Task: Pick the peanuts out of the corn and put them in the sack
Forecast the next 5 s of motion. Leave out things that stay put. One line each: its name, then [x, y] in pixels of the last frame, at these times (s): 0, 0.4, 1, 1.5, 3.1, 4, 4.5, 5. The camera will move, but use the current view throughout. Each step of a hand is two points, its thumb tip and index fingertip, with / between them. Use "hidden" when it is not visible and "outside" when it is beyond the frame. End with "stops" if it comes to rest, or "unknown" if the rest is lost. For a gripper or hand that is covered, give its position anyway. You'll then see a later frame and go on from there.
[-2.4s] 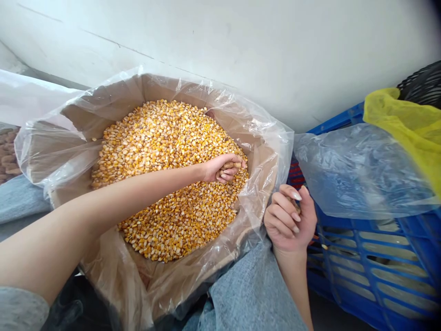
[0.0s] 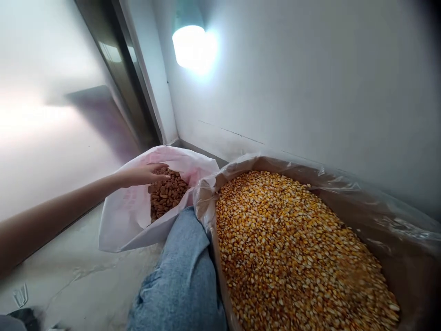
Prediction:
left hand: [170, 177]/[173, 169] [148, 155]/[154, 154] [319, 310]/[327, 314] [287, 287]/[328, 326] [283, 256]/[300, 252] [284, 264]/[306, 249] [283, 248]/[292, 243] [294, 189]/[296, 177]

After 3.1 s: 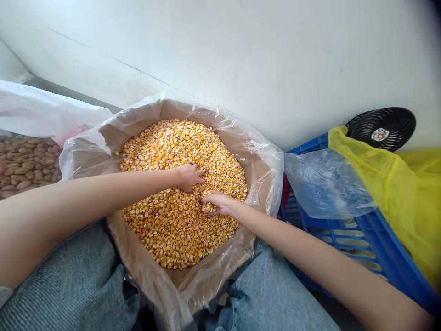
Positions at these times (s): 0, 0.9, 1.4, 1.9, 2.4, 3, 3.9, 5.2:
handful of brown peanuts: hidden hidden hidden hidden hidden [155, 127] [163, 118] [168, 133]
left hand: [192, 193]/[204, 185] [192, 199]/[206, 181] [191, 188]/[198, 181] [190, 133]/[193, 121] [180, 136]/[183, 128] [158, 115]/[163, 118] [166, 102]/[168, 111] [171, 120]/[172, 126]
right hand: [203, 203]/[204, 194] [203, 219]/[196, 184] [199, 201]/[196, 192] [206, 150]/[205, 136] [207, 180]/[205, 170] [219, 153]/[214, 146] unknown

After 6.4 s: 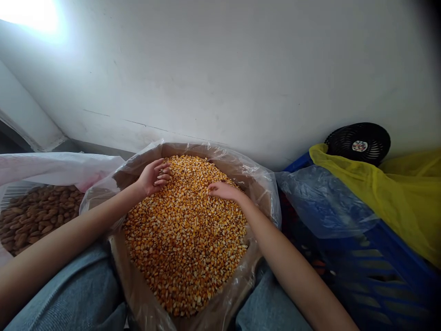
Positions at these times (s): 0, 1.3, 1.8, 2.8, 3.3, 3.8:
handful of brown peanuts: [161, 175] [172, 180] [166, 172] [164, 189] [162, 191] [158, 186]
handful of brown peanuts: hidden hidden hidden [182, 188] [199, 183] [196, 190]
left hand: [165, 162]/[168, 164] [182, 182]/[184, 184] [176, 174]/[178, 175] [166, 194]/[168, 195] [162, 197]/[163, 197] [166, 191]/[163, 190]
right hand: [209, 197]/[206, 196] [202, 184]/[201, 181] unknown

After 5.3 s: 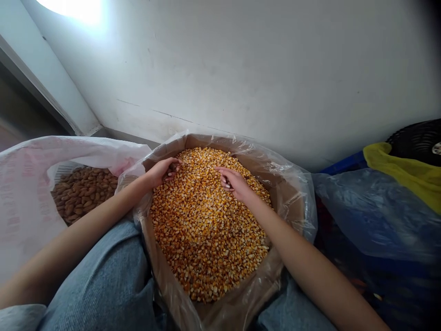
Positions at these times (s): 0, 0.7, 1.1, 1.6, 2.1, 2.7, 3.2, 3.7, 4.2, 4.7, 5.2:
handful of brown peanuts: [225, 180] hidden hidden hidden hidden hidden [238, 178] hidden hidden hidden hidden
left hand: [180, 162]/[182, 164] [194, 161]/[196, 156] [200, 187]/[199, 188] [182, 162]/[184, 156] [187, 166]/[188, 160] [188, 167]/[189, 161] [187, 164]/[189, 159] [181, 161]/[180, 155] [203, 199]/[208, 200] [190, 161]/[190, 151] [198, 190]/[202, 192]
right hand: [221, 172]/[215, 171] [230, 172]/[225, 168] [208, 197]/[210, 196] [251, 169]/[248, 167] [226, 175]/[224, 168] [224, 176]/[221, 176] [232, 168]/[227, 172] [247, 165]/[249, 170] [213, 184]/[209, 187] [232, 162]/[232, 156] [220, 198]/[217, 200]

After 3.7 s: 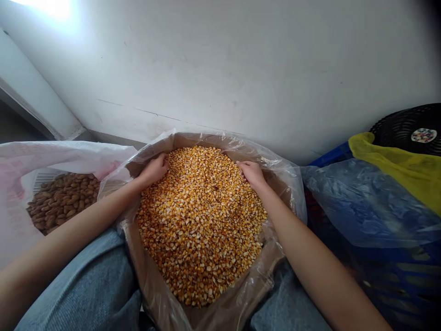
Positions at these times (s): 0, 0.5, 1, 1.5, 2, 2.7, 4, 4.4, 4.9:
handful of brown peanuts: hidden hidden hidden hidden [175, 163] [209, 190] [181, 168] [156, 151] hidden
handful of brown peanuts: hidden hidden hidden hidden [212, 174] [233, 161] hidden [231, 167] [182, 161]
left hand: [169, 161]/[169, 156] [193, 200]/[199, 200] [179, 161]/[179, 151] [188, 191]/[192, 193] [182, 164]/[184, 158] [216, 195]/[209, 193] [186, 150]/[182, 162] [161, 137]/[158, 144] [44, 172]/[54, 167]
right hand: [238, 162]/[239, 167] [203, 184]/[200, 187] [223, 160]/[222, 153] [211, 197]/[208, 200] [210, 176]/[208, 175] [230, 148]/[228, 155] [220, 238]/[222, 258] [225, 154]/[229, 159] [174, 153]/[171, 154]

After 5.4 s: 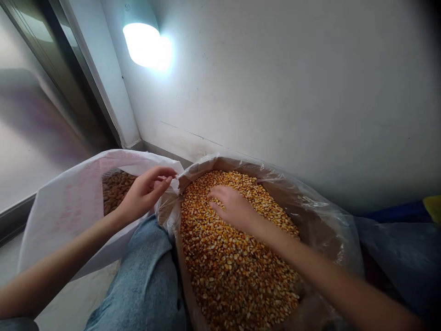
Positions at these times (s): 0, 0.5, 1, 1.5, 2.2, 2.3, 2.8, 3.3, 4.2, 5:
small bunch of brown peanuts: hidden hidden hidden hidden hidden hidden [227, 210] [220, 235] [215, 237] [213, 234]
left hand: [172, 180]/[177, 175] [244, 168]/[247, 168] [214, 182]/[216, 181] [218, 186]/[220, 185] [224, 194]/[226, 194] [224, 194]/[226, 194] [230, 218]/[231, 218] [218, 240]/[220, 240] [210, 243]/[212, 242] [205, 238]/[208, 238]
right hand: [208, 203]/[204, 198] [192, 272]/[185, 264] [221, 221]/[212, 217] [244, 207]/[241, 196] [213, 254]/[204, 234] [216, 251]/[206, 237] [242, 207]/[237, 206] [236, 212]/[232, 209] [230, 207]/[231, 213] [220, 246]/[219, 244]

